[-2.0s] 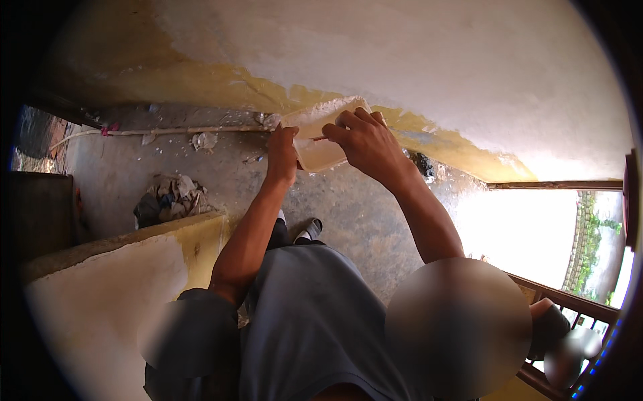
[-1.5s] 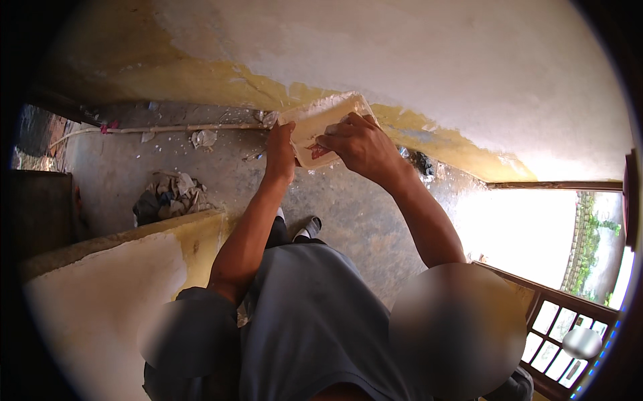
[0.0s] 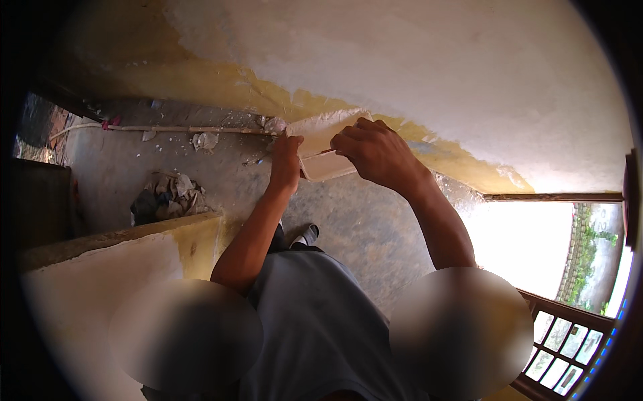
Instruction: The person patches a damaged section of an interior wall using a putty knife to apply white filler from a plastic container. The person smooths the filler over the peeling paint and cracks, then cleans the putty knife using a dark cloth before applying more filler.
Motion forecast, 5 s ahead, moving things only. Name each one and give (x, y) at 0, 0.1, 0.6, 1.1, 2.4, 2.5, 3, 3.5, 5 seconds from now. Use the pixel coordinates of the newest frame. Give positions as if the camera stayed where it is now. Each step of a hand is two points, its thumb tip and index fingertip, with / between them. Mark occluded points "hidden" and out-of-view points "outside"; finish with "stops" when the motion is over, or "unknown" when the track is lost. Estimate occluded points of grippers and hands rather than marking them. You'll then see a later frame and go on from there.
white rectangular plastic container: (329, 143) (327, 145) (333, 149) (338, 153) (328, 146) (327, 144) (325, 141) (322, 141) (338, 152)
wide putty knife: (321, 153) (326, 159) (339, 159) (336, 151) (334, 151) (339, 152) (338, 123) (319, 144) (337, 158)
left hand: (298, 138)/(304, 130) (297, 138)/(303, 131) (301, 139)/(308, 130) (304, 143)/(312, 132) (296, 143)/(301, 129) (296, 143)/(302, 129) (297, 143)/(302, 130) (293, 142)/(297, 129) (309, 147)/(316, 136)
right hand: (348, 150)/(342, 148) (349, 154)/(342, 152) (356, 151)/(353, 149) (353, 143)/(346, 134) (356, 148)/(350, 143) (353, 153)/(348, 149) (357, 129)/(354, 120) (345, 144)/(340, 138) (364, 153)/(359, 152)

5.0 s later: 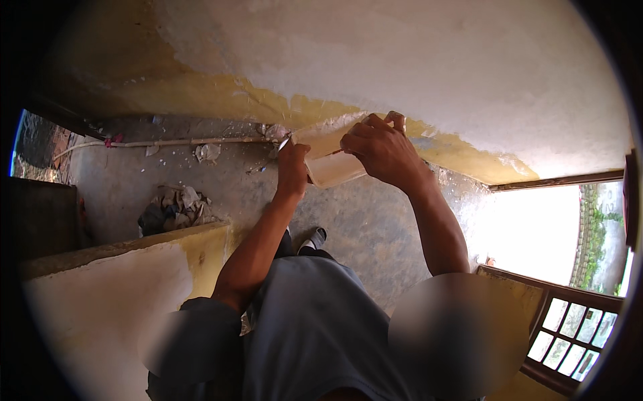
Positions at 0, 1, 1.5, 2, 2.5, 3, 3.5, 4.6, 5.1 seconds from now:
white rectangular plastic container: (333, 149) (349, 143) (322, 108) (297, 77) (278, 57) (290, 59) (259, 100) (262, 107) (264, 108)
wide putty knife: (330, 154) (367, 134) (335, 88) (294, 74) (317, 55) (375, 54) (390, 106) (394, 102) (411, 40)
left hand: (304, 147)/(310, 136) (338, 156)/(325, 139) (309, 98)/(323, 98) (287, 71)/(293, 72) (257, 50)/(273, 54) (263, 50)/(279, 53) (233, 95)/(245, 92) (235, 100)/(246, 99) (237, 102)/(248, 99)
right hand: (356, 147)/(351, 147) (378, 131)/(375, 123) (351, 85)/(346, 84) (305, 67)/(308, 68) (332, 54)/(330, 57) (388, 60)/(388, 59) (390, 108)/(394, 109) (393, 106)/(401, 103) (396, 44)/(408, 45)

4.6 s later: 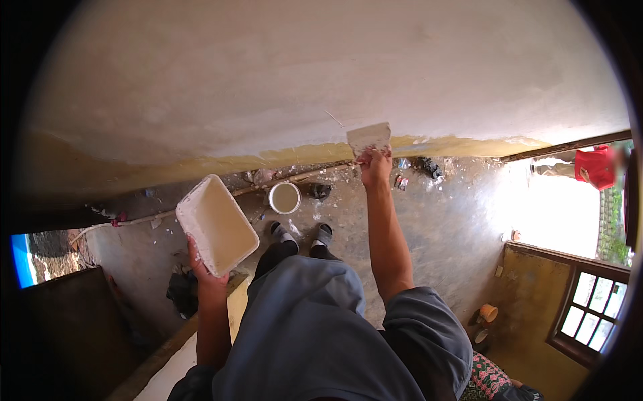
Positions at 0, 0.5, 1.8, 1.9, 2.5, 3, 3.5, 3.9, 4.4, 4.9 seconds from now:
white rectangular plastic container: (217, 225) (219, 223) (220, 231) (220, 233) (222, 238) (222, 236) (215, 229) (217, 233) (221, 239) (221, 238)
wide putty knife: (369, 141) (363, 70) (424, 129) (386, 113) (395, 130) (331, 153) (374, 151) (302, 137) (333, 146) (332, 142)
left hand: (188, 237)/(200, 218) (190, 236)/(202, 217) (190, 246)/(203, 227) (190, 246)/(202, 227) (193, 250)/(207, 232) (195, 246)/(206, 229) (190, 237)/(203, 223) (193, 239)/(206, 226) (197, 244)/(211, 230) (197, 246)/(211, 231)
right hand: (368, 148)/(377, 141) (342, 87)/(361, 78) (415, 137)/(421, 132) (372, 129)/(380, 120) (383, 144)/(392, 136) (331, 156)/(328, 156) (363, 159)/(363, 158) (310, 148)/(312, 144) (327, 155)/(328, 152) (319, 150)/(329, 142)

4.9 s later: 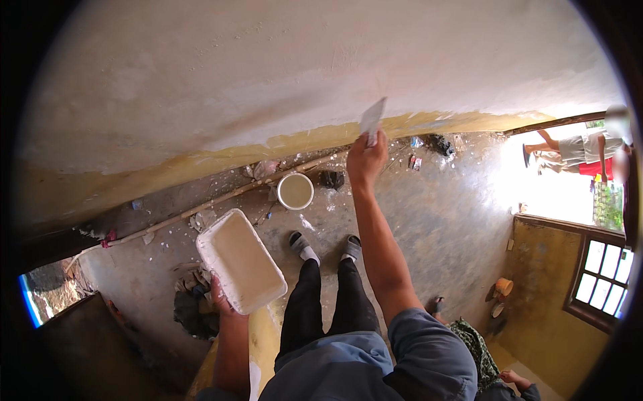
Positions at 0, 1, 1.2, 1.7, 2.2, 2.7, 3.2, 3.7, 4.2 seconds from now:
wide putty knife: (373, 119) (402, 116) (411, 93) (398, 101) (413, 99) (369, 94) (327, 98) (266, 88) (218, 160)
right hand: (359, 130)/(368, 120) (391, 128)/(394, 127) (394, 111)/(397, 106) (388, 116)/(388, 109) (404, 114)/(404, 111) (357, 124)/(359, 117) (318, 120)/(325, 111) (271, 114)/(273, 103) (241, 167)/(232, 155)

